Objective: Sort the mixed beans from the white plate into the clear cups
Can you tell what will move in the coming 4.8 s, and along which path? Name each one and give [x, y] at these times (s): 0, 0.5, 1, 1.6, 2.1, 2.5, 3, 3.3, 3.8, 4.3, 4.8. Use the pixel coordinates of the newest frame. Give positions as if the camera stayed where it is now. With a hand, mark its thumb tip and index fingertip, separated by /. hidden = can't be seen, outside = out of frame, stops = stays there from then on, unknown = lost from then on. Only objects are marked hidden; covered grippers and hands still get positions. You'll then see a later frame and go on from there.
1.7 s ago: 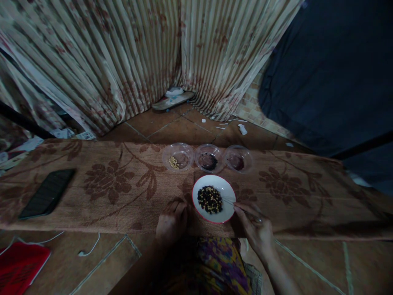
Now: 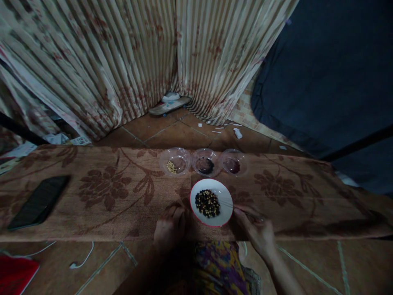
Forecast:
thin metal chopsticks: [241, 211] [236, 209] [235, 209] [245, 209] [256, 183] [241, 213] [237, 210] [236, 210] [236, 211] [258, 189] [246, 195]
right hand: [237, 210]/[233, 208] [231, 211]/[228, 209] [231, 211]/[227, 209] [242, 209]/[238, 207] [254, 182]/[250, 180] [239, 214]/[234, 212] [234, 212]/[229, 210] [234, 212]/[229, 211] [233, 213]/[229, 210] [253, 190]/[250, 189] [244, 195]/[241, 195]

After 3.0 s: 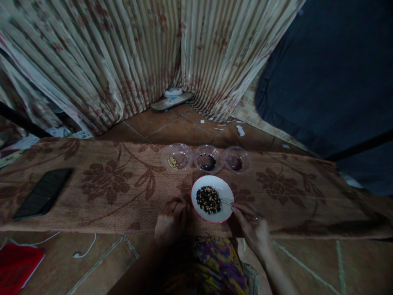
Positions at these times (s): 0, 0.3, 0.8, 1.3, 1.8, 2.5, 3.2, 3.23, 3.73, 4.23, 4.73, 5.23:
thin metal chopsticks: [238, 207] [237, 207] [237, 208] [260, 187] [247, 193] [237, 207] [240, 208] [240, 208] [239, 209] [248, 197] [256, 185] [240, 207]
right hand: [234, 210]/[230, 207] [234, 209]/[230, 208] [234, 210]/[230, 208] [255, 188]/[252, 187] [246, 193]/[243, 192] [233, 208]/[230, 207] [236, 209]/[231, 206] stops

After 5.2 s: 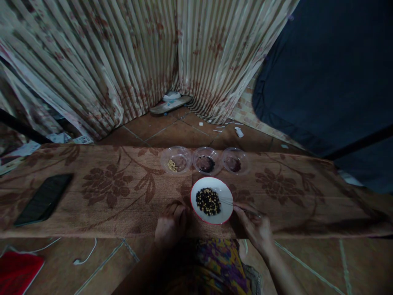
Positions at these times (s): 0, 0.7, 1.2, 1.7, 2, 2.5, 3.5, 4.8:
thin metal chopsticks: [239, 208] [239, 212] [239, 210] [242, 209] [265, 177] [255, 188] [236, 208] [245, 200]
right hand: [236, 209]/[232, 207] [236, 213]/[232, 211] [236, 211]/[231, 210] [239, 210]/[234, 209] [259, 180]/[255, 180] [251, 187]/[248, 187] [232, 207]/[228, 206] [242, 198]/[237, 196]

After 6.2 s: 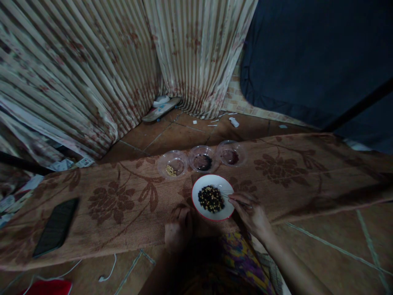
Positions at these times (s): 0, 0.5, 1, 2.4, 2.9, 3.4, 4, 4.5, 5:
right hand: [231, 200]/[227, 200] [231, 201]/[227, 200] [231, 200]/[227, 201] [231, 201]/[228, 201] [233, 200]/[230, 199] [238, 195]/[234, 194] [232, 199]/[229, 200] stops

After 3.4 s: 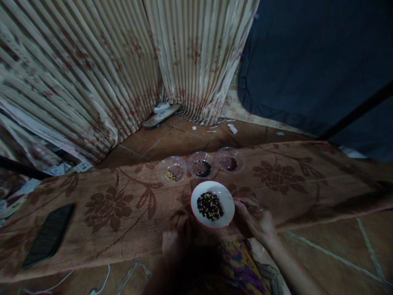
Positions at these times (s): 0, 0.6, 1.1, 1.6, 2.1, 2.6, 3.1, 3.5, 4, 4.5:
thin metal chopsticks: [241, 203] [235, 207] stops
right hand: [237, 203]/[233, 201] [231, 207]/[228, 207] stops

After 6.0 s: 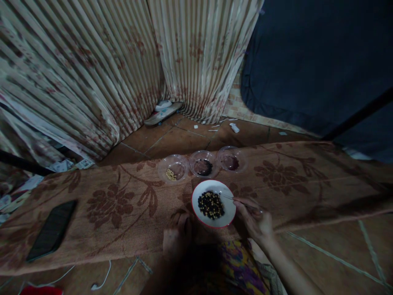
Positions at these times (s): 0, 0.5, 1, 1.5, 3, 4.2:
thin metal chopsticks: [241, 204] [252, 165] [243, 199] [232, 203] [233, 205] hidden
right hand: [235, 203]/[232, 201] [251, 164]/[248, 165] [239, 197]/[236, 195] [228, 203]/[225, 202] [228, 205]/[225, 204] unknown

